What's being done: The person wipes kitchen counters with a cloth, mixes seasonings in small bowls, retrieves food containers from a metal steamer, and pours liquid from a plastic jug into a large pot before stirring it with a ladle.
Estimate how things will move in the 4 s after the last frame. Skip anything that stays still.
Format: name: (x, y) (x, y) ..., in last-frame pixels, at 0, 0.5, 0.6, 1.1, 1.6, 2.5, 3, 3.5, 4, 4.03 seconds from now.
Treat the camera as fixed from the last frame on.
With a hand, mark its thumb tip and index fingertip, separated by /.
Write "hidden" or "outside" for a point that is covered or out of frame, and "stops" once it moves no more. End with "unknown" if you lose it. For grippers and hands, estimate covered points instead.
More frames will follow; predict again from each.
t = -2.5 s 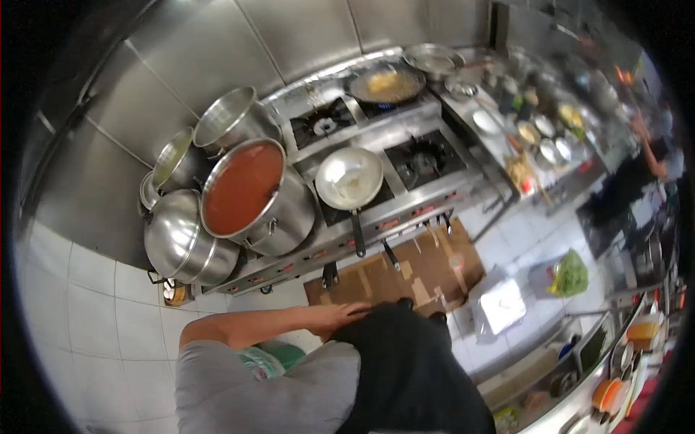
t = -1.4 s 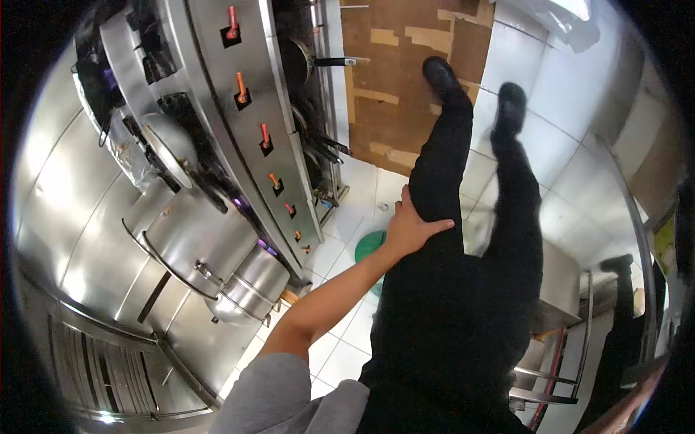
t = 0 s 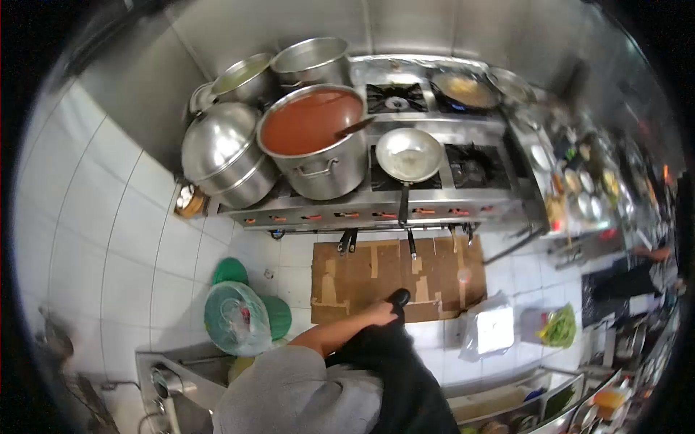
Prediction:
yellow cloth: (555, 212) (555, 212) (555, 212) (555, 212) (555, 212) (555, 212) (555, 212) (572, 190) (282, 76) (235, 95)
left hand: (397, 317)/(390, 312) (360, 315)/(357, 313) (354, 315)/(350, 313) (286, 308)/(286, 306) (305, 328)/(305, 330) unknown
right hand: (467, 432)/outside (455, 369)/(464, 367) (439, 354)/(448, 350) (348, 304)/(355, 302) (392, 314)/(398, 314) (480, 300)/(483, 297) (548, 225)/(554, 222) (589, 201)/(587, 199) (395, 57)/(406, 48) (332, 71)/(346, 63)

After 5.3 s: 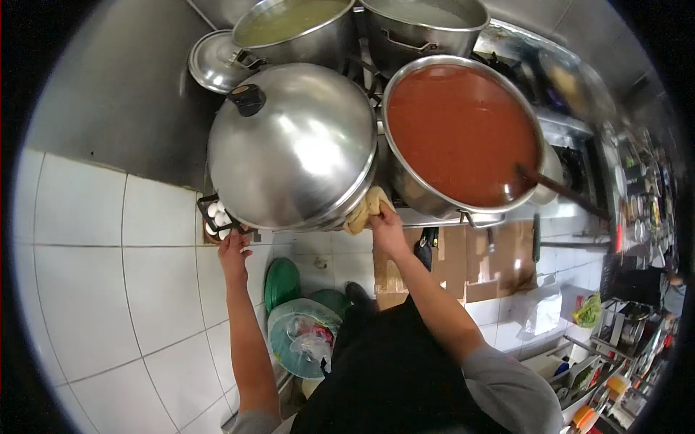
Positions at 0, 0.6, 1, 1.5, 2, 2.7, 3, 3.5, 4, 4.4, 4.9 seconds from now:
yellow cloth: (367, 208) (377, 199) (376, 197) (374, 192) (396, 282) (499, 235) (494, 226) (490, 226) (484, 228) (479, 234) (505, 280)
left hand: (235, 231)/(240, 233) (238, 231)/(238, 233) (239, 236)/(238, 238) (244, 266)/(249, 266) (369, 311)/(371, 303) (478, 238)/(480, 232) (482, 226)/(484, 219) (477, 221)/(475, 218) (467, 223)/(466, 219) (462, 237)/(463, 232) (482, 285)/(482, 279)
right hand: (368, 214)/(366, 202) (361, 217)/(371, 199) (362, 214)/(370, 195) (363, 206)/(370, 191) (414, 269)/(409, 260) (502, 228)/(493, 225) (496, 217)/(488, 216) (495, 219)/(485, 218) (490, 221)/(481, 221) (480, 232)/(473, 230) (506, 280)/(501, 270)

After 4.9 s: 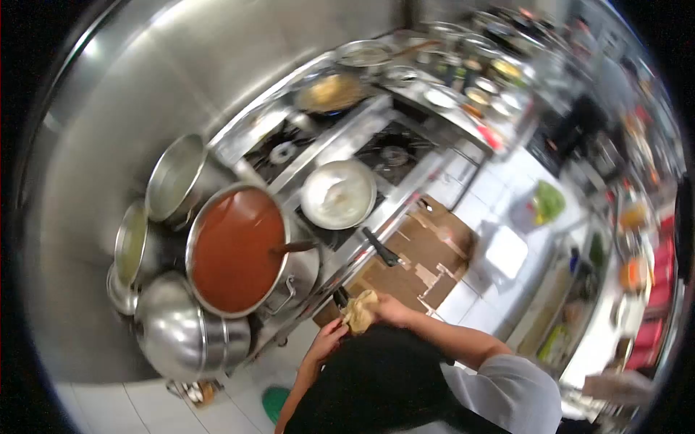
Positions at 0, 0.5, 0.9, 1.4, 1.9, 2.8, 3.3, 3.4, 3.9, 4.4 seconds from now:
yellow cloth: (359, 310) (460, 296) (556, 293) (587, 340) (600, 325) stops
left hand: (348, 326)/(352, 319) (373, 324)/(376, 322) (429, 298)/(428, 299) (445, 290)/(439, 292) (457, 291)/(449, 290) (457, 299)/(458, 299) (447, 413)/(466, 404) (444, 418)/(462, 410) (384, 387)/(381, 384) outside
right hand: (367, 306)/(361, 300) (462, 298)/(462, 291) (563, 303)/(563, 298) (578, 346)/(587, 350) (589, 325)/(598, 326) (559, 367)/(571, 362) (563, 358)/(576, 350) stops

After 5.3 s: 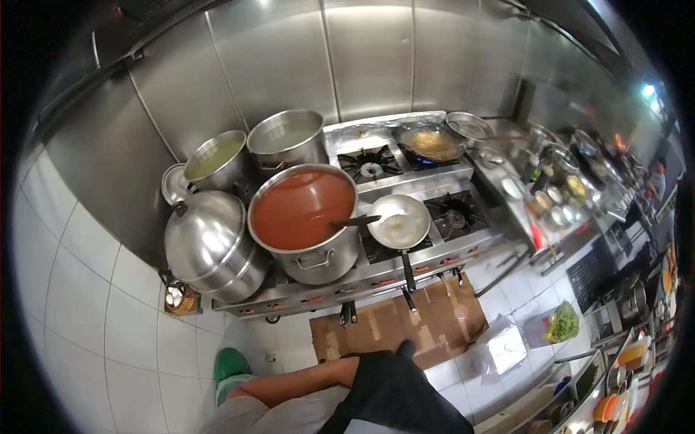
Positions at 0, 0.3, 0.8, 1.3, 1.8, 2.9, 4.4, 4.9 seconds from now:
wooden-handled ladle: (355, 221) (355, 221) (355, 221) (329, 213) (346, 199) (327, 208) (343, 199) (333, 205)
left hand: (374, 390)/(386, 372) (350, 397)/(367, 386) (331, 407)/(345, 399) (349, 407)/(360, 390) (351, 389)/(361, 375) (339, 387)/(352, 370) (331, 389)/(347, 372) (326, 389)/(341, 374)
right hand: (521, 433)/(531, 433) (524, 418)/(532, 416) (400, 265)/(407, 241) (326, 194)/(339, 210) (345, 161)/(354, 179) (331, 169)/(341, 187) (343, 159)/(347, 181) (323, 190)/(332, 205)

